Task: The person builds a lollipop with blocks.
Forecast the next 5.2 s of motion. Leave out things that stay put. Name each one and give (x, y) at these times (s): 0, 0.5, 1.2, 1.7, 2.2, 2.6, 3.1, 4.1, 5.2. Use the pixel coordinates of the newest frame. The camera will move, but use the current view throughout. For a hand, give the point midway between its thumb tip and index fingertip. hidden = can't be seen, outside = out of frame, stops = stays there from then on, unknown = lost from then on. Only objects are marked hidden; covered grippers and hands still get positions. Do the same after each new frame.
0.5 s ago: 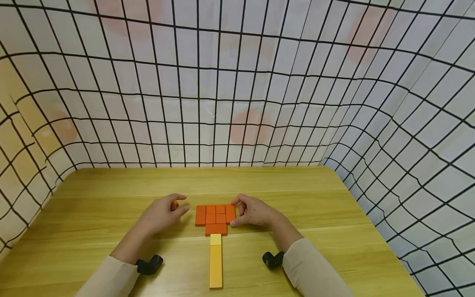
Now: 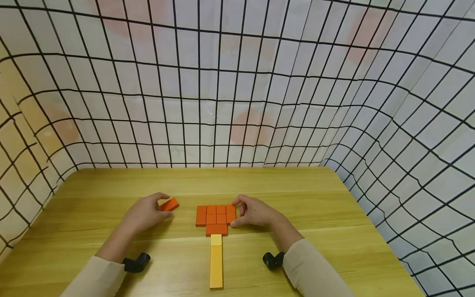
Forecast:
orange rectangular block: (169, 205) (167, 206) (177, 200) (198, 200) (205, 196) (206, 196) (213, 199) stops
left hand: (175, 205) (165, 212) (176, 204) (196, 200) (204, 195) (202, 195) (209, 199) (212, 200) (205, 194)

